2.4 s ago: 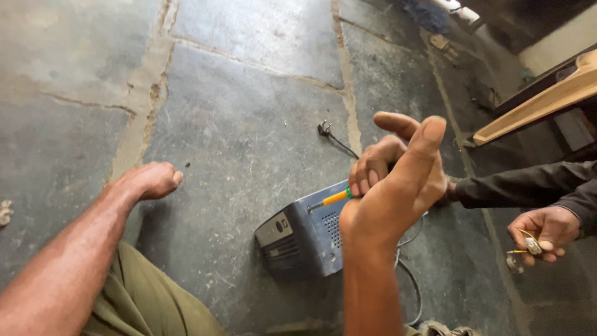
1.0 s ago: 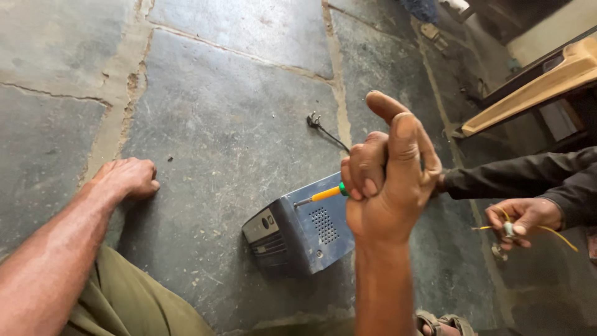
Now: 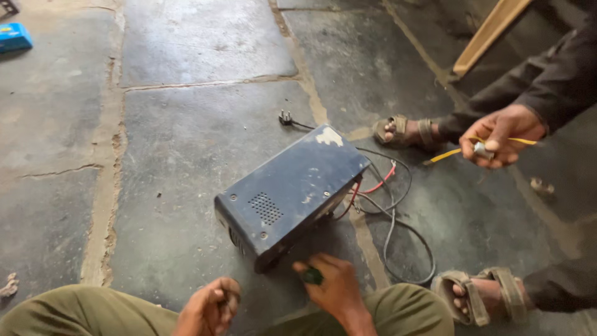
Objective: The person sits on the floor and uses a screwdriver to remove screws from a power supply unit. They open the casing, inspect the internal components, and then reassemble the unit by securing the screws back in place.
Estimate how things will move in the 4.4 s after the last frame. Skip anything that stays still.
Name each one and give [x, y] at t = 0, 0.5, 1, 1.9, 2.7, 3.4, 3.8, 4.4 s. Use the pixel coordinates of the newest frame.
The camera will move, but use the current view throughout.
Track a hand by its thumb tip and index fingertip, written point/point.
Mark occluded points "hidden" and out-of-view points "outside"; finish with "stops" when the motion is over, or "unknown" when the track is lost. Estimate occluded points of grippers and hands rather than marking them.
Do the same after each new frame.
blue power supply unit: [291, 194] [291, 194] [291, 194] [281, 200] [255, 222] [237, 235] [284, 214] [262, 222]
green and yellow screwdriver: [312, 275] [309, 278] [362, 236] hidden [339, 249] stops
left hand: [222, 283]/[239, 286] [170, 210]/[172, 204] [186, 188]/[172, 178] [231, 201]/[231, 192] [184, 233]/[194, 217] [128, 246]/[155, 242] [183, 213]/[206, 217] [185, 211]/[215, 214]
right hand: [298, 272]/[308, 273] [305, 284]/[309, 271] [351, 226]/[357, 229] [346, 183]/[345, 184] [333, 186]/[324, 188] [314, 202]/[333, 191] [344, 195]/[369, 186] [312, 201]/[351, 186]

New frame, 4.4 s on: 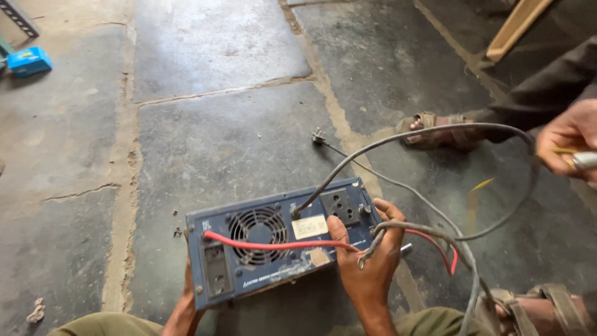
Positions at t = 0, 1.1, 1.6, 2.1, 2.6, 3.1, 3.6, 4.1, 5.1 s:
left hand: [201, 230]/[233, 230] [201, 225]/[222, 225] [135, 200]/[133, 196] [173, 215]/[183, 195] [174, 211]/[179, 210] [208, 300]/[204, 298] [168, 245]/[172, 239] [185, 224]/[189, 219] [195, 269]/[198, 266]
right hand: [333, 220]/[377, 202] [306, 298]/[398, 234] [331, 292]/[346, 274] [353, 276]/[360, 264] [347, 275]/[355, 264] [286, 331]/[281, 319] [297, 326]/[297, 306] [305, 322]/[305, 302] [277, 331]/[278, 318]

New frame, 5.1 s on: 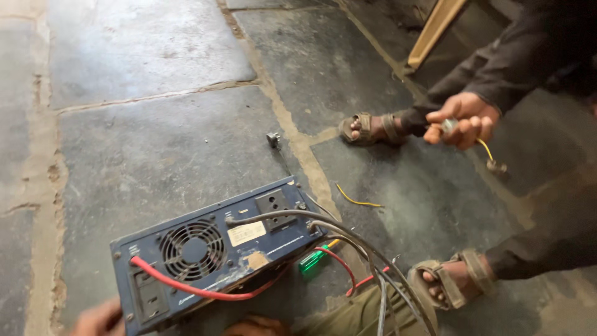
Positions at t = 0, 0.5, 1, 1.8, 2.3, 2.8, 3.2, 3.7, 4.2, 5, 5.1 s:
right hand: outside/[237, 323] outside [276, 310]/[279, 304] [315, 264]/[329, 259] [313, 257]/[316, 245] [320, 257]/[319, 247] [325, 229]/[327, 219] [318, 222]/[317, 213] [325, 225]/[320, 215] [322, 225]/[318, 214] [320, 227]/[320, 215]

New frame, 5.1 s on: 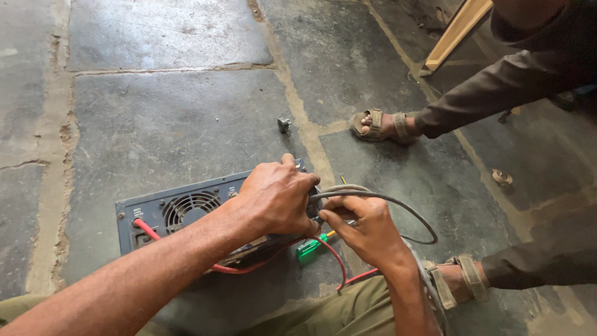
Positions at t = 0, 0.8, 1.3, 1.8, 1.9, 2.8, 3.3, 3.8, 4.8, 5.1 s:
green and yellow screwdriver: [315, 244] [315, 244] [315, 244] [315, 244] [315, 244] [331, 251] [402, 162] [342, 125] stops
left hand: [313, 234]/[305, 190] [314, 236]/[305, 190] [314, 234]/[307, 187] [314, 237]/[309, 184] [315, 238]/[309, 184] [313, 236]/[298, 158] [316, 233]/[300, 152] [314, 236]/[303, 149] [315, 236]/[299, 153] [316, 237]/[300, 156]
right hand: [325, 213]/[325, 202] [329, 205]/[327, 200] [324, 209]/[328, 201] [326, 209]/[329, 201] [341, 212]/[341, 215] [334, 259]/[331, 243] [438, 141]/[455, 111] [343, 103]/[367, 75] stops

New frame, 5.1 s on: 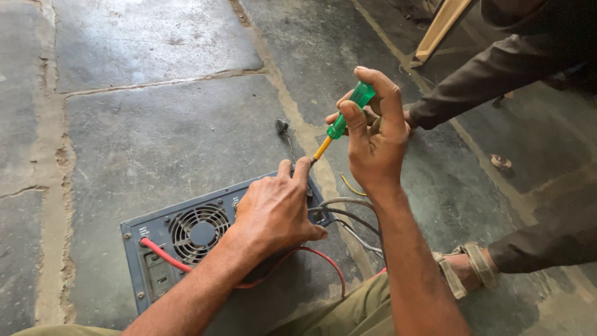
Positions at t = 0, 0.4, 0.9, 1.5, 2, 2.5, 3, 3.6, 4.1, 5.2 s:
green and yellow screwdriver: [339, 126] [337, 126] [339, 128] [322, 123] [339, 132] [319, 123] [342, 159] [309, 184] [332, 192] [349, 186]
left hand: [323, 239]/[300, 159] [323, 239]/[300, 159] [322, 238]/[296, 169] [322, 236]/[295, 164] [320, 238]/[290, 170] [317, 235]/[286, 167] [316, 240]/[288, 168] [315, 239]/[310, 170] [315, 240]/[316, 187] [322, 242]/[321, 192]
right hand: [342, 105]/[358, 75] [334, 102]/[357, 73] [366, 60]/[357, 91] [325, 56]/[327, 81] [337, 114]/[352, 113] [311, 127]/[319, 108] [325, 149]/[319, 147] [297, 175]/[291, 179] [320, 177]/[311, 180] [251, 308]/[249, 304]

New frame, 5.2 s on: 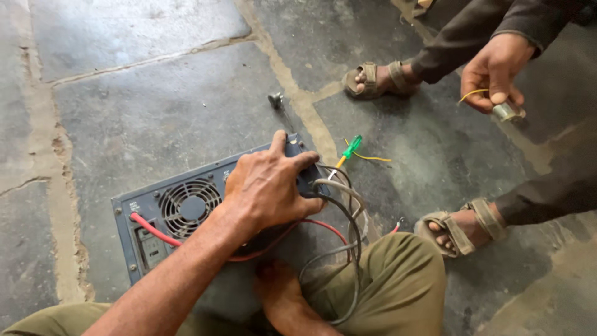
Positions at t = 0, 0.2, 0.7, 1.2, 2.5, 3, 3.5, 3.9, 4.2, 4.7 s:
blue power supply unit: [215, 210] [212, 209] [213, 206] [214, 208] [221, 204] [221, 206] [212, 210] [215, 207] [218, 205] [226, 203]
green and yellow screwdriver: [347, 154] [347, 154] [347, 154] [347, 154] [347, 154] [347, 154] [349, 152] [400, 119] [396, 128] [388, 132]
right hand: [261, 277]/[259, 273] [262, 278]/[262, 275] [254, 300]/[255, 297] [345, 171]/[343, 159] [334, 183]/[325, 171] [353, 134]/[358, 151] [346, 150]/[363, 131] [399, 114]/[402, 90] [374, 130]/[441, 69] [371, 130]/[451, 69]

